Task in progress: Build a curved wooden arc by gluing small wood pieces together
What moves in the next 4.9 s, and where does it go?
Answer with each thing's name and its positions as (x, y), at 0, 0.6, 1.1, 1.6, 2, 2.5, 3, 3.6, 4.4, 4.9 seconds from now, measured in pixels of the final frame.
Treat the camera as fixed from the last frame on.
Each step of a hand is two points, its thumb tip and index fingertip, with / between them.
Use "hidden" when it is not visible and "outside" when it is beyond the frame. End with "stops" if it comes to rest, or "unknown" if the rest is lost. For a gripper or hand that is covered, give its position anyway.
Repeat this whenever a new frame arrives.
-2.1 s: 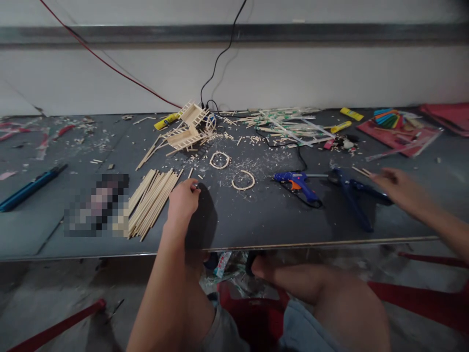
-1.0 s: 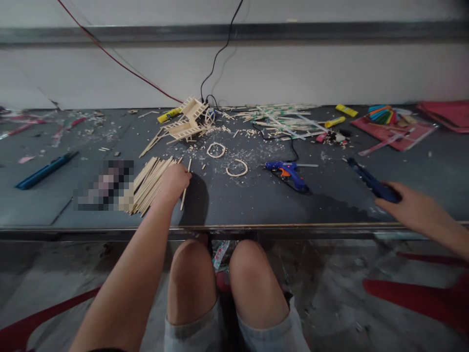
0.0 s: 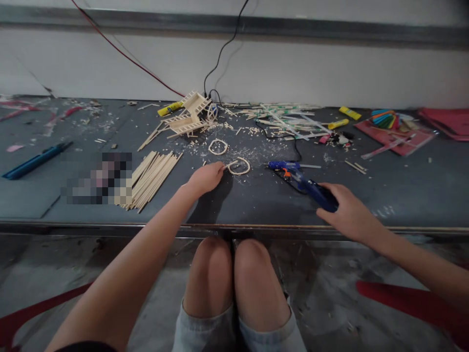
dark blue cutting pliers: (315, 192) (273, 185) (268, 188) (271, 186) (270, 162) (330, 153) (309, 181) (275, 186) (265, 195) (264, 194)
thin wooden stick: (218, 170) (242, 183) (245, 187) (249, 187) (247, 167) (236, 166) (253, 186) (251, 184) (248, 199) (247, 199)
left hand: (222, 169)/(223, 171) (240, 189)/(249, 177) (240, 194)/(250, 180) (244, 195)/(255, 179) (246, 170)/(254, 159) (237, 169)/(245, 167) (257, 185)/(264, 181) (256, 183)/(264, 178) (250, 197)/(255, 189) (249, 195)/(255, 191)
right hand: (318, 206)/(317, 185) (271, 205)/(273, 184) (272, 206)/(269, 189) (269, 201)/(269, 195) (269, 177)/(279, 186) (318, 155)/(334, 165) (306, 192)/(309, 184) (269, 198)/(274, 187) (264, 207)/(268, 204) (263, 205)/(270, 206)

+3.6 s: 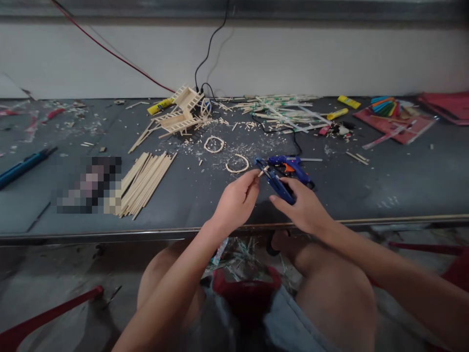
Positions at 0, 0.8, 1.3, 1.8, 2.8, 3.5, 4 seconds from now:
dark blue cutting pliers: (277, 183) (267, 194) (265, 192) (267, 185) (275, 193) (270, 191) (278, 185)
thin wooden stick: (252, 183) (249, 198) (248, 199) (247, 198) stops
left hand: (257, 182)/(265, 176) (251, 197)/(256, 188) (250, 195)/(256, 189) unknown
right hand: (272, 197)/(275, 185) (266, 206)/(270, 203) (266, 204)/(272, 205) (268, 197)/(281, 207) (274, 205)/(278, 194) (270, 204)/(279, 207) (276, 196)/(291, 207)

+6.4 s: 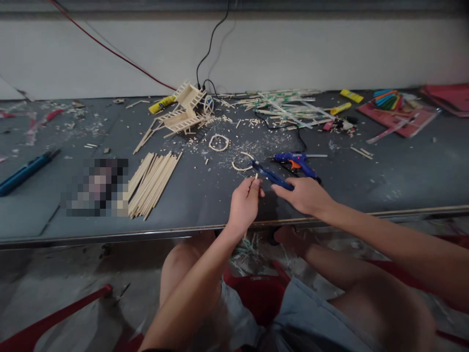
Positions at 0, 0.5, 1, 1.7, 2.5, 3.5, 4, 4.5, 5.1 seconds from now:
dark blue cutting pliers: (274, 178) (281, 182) (280, 190) (276, 190) (271, 189) (347, 160) (350, 167) stops
thin wooden stick: (252, 194) (253, 189) (254, 194) (253, 193) (252, 192) (218, 204) (218, 204) (208, 192) (186, 178)
left hand: (259, 180)/(263, 187) (259, 182)/(263, 185) (261, 188)/(262, 203) (258, 187)/(261, 200) (257, 186)/(259, 199) (200, 182)/(201, 175) (170, 191)/(172, 185) (169, 197)/(173, 187) (160, 200)/(169, 189)
right hand: (273, 187)/(287, 196) (279, 191)/(284, 189) (281, 201)/(284, 193) (275, 201)/(279, 195) (271, 198)/(283, 203) (338, 163)/(355, 166) (310, 148)/(313, 142) (228, 198)/(228, 201) (213, 198)/(210, 197)

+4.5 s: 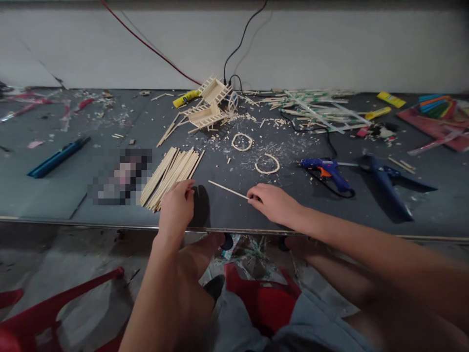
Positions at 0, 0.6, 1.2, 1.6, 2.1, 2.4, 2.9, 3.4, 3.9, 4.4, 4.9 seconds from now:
thin wooden stick: (229, 191) (207, 174) (207, 174) (207, 174) (207, 174) (207, 174) (207, 174) (207, 174) (205, 177) (206, 173) (202, 177)
tiny cut wood piece: hidden hidden hidden hidden hidden hidden hidden hidden (253, 128) (275, 181) (281, 195)
left hand: (191, 192)/(195, 182) (182, 195)/(191, 183) (185, 194)/(189, 183) (242, 192)/(250, 187) (261, 187)/(273, 181) (258, 188)/(266, 178) (249, 172)/(251, 172) (210, 164)/(208, 158) (207, 175)/(202, 167) (205, 178)/(205, 173) (204, 181)/(207, 183)
right hand: (250, 200)/(250, 202) (236, 198)/(232, 196) (306, 195)/(309, 178) (298, 197)/(296, 182) (291, 172)/(280, 165) (274, 139)/(270, 139) (255, 133)/(255, 135) (249, 132)/(248, 131) (257, 134)/(254, 134) (277, 183)/(277, 185) (289, 194)/(286, 194)

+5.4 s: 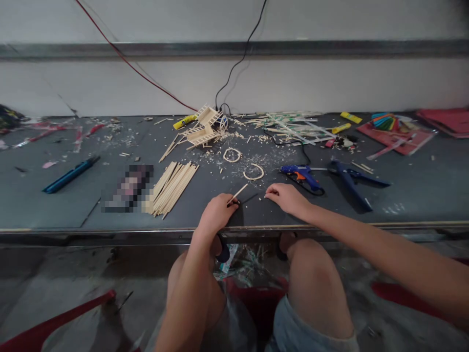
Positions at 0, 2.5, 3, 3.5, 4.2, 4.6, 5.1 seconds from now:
dark blue cutting pliers: (351, 180) (349, 183) (361, 183) (318, 183) (299, 179) (289, 182) (288, 182)
thin wooden stick: (234, 197) (244, 189) (245, 190) (247, 182) (255, 196) (261, 204) (253, 189)
left hand: (236, 204)/(237, 205) (250, 191)/(250, 199) (252, 190)/(253, 196) (250, 179)/(257, 181) (253, 194)/(264, 192) (260, 203)/(266, 201) (256, 193)/(258, 184)
right hand: (266, 194)/(267, 197) (326, 164)/(336, 166) (351, 185)/(364, 185) (309, 189)/(312, 191) (292, 192)/(292, 190) (283, 195)/(283, 185) (280, 195)/(285, 183)

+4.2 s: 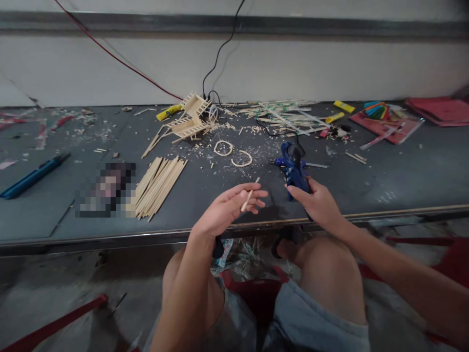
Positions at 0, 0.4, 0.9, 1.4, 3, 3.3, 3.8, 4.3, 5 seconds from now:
dark blue cutting pliers: (295, 172) (285, 176) (284, 176) (269, 187) (276, 191) (281, 186) (276, 195) (271, 196) (308, 175)
thin wooden stick: (250, 195) (256, 201) (248, 186) (246, 190) (247, 203) (250, 199) (250, 198) (249, 200) (222, 196)
left hand: (248, 192)/(260, 188) (255, 201)/(262, 198) (251, 190)/(253, 180) (252, 190)/(258, 188) (252, 198)/(257, 198) (255, 197)/(261, 197) (253, 196)/(260, 200) (251, 198)/(259, 206) (232, 189)/(236, 192)
right hand: (289, 187)/(288, 184) (279, 190)/(279, 180) (277, 191)/(281, 178) (266, 203)/(271, 178) (278, 202)/(291, 213) (279, 198)/(290, 207) (276, 209)/(278, 201) (272, 209)/(280, 209) (305, 186)/(311, 189)

